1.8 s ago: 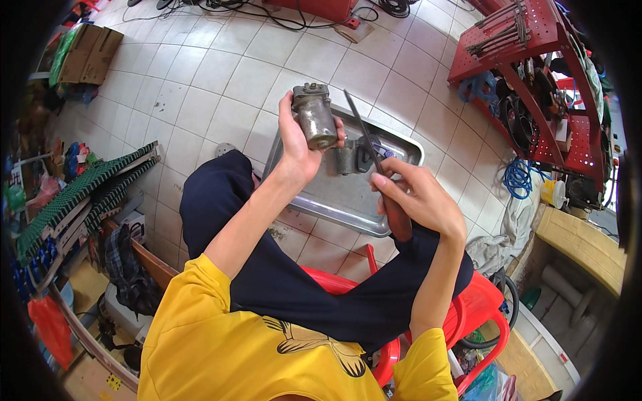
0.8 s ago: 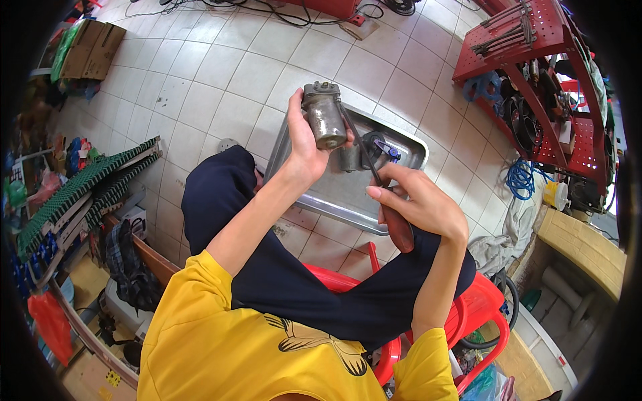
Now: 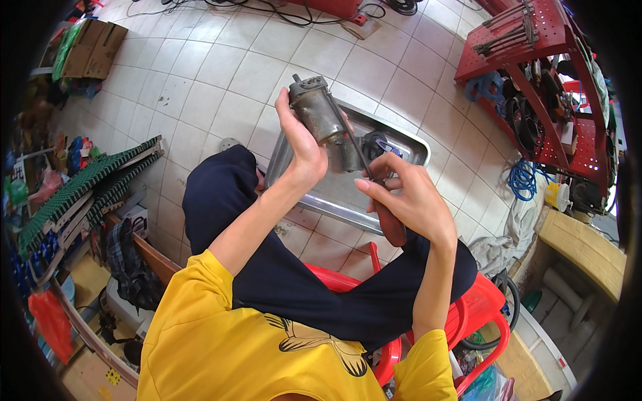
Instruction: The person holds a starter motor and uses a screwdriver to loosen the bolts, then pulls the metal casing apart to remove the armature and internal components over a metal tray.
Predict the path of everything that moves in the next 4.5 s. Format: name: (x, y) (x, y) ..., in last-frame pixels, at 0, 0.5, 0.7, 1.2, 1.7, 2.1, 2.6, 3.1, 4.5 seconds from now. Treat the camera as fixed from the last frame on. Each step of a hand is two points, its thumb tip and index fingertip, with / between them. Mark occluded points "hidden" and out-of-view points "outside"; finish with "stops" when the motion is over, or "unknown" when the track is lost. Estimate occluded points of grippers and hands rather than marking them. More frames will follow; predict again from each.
grey metal starter motor: (317, 110) (305, 104) (300, 103) (305, 105) (310, 101) (304, 98) (295, 98) (288, 93) (286, 90)
long screwdriver with reddish-brown handle: (368, 172) (367, 162) (360, 162) (359, 168) (363, 159) (359, 150) (348, 146) (343, 139) (348, 138)
left hand: (282, 91)/(329, 99) (267, 90)/(314, 80) (261, 90)/(311, 77) (265, 90)/(315, 88) (272, 85)/(317, 91) (263, 83)/(303, 82) (257, 82)/(301, 78) (247, 79)/(295, 66) (245, 75)/(289, 74)
right hand: (361, 182)/(372, 180) (367, 155)/(365, 165) (346, 171)/(360, 170) (353, 161)/(347, 167) (350, 180)/(372, 163) (352, 159)/(348, 146) (354, 155)/(346, 150) (355, 150)/(348, 150) (355, 156)/(361, 160)

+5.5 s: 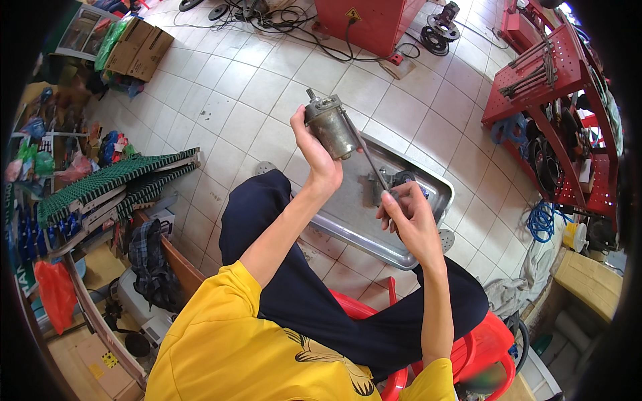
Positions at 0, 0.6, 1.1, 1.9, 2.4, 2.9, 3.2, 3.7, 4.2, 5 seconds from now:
right hand: (384, 193)/(389, 198) (385, 196)/(388, 198) (382, 199)/(390, 199) (380, 198)/(390, 199) (379, 201)/(385, 192) (389, 193)/(393, 197) (386, 190)/(383, 198) (380, 194)/(384, 194) (394, 186)/(386, 181) (386, 191)/(380, 202)

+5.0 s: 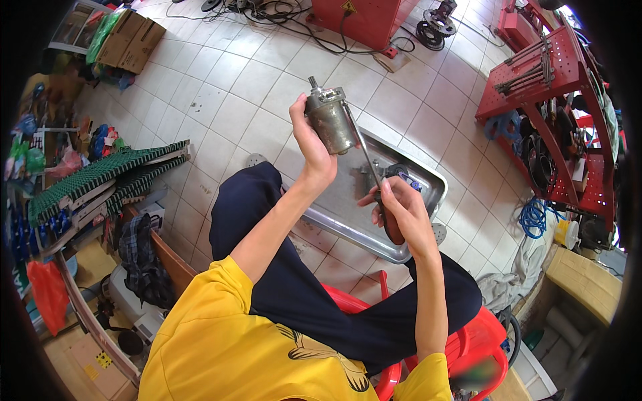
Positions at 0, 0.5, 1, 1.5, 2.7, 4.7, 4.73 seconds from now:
right hand: (381, 183)/(374, 195) (393, 175)/(379, 175) (386, 182)/(381, 187) (369, 193)/(396, 176) (378, 189)/(386, 180) (380, 185)/(375, 178) (379, 185)/(375, 178)

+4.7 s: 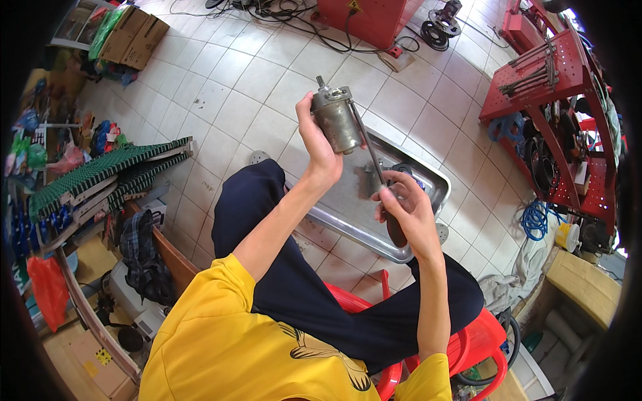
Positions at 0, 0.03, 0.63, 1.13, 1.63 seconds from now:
left hand: (300, 95)/(343, 104) (300, 95)/(343, 104) (303, 94)/(347, 105) (305, 94)/(348, 106) (307, 94)/(354, 113)

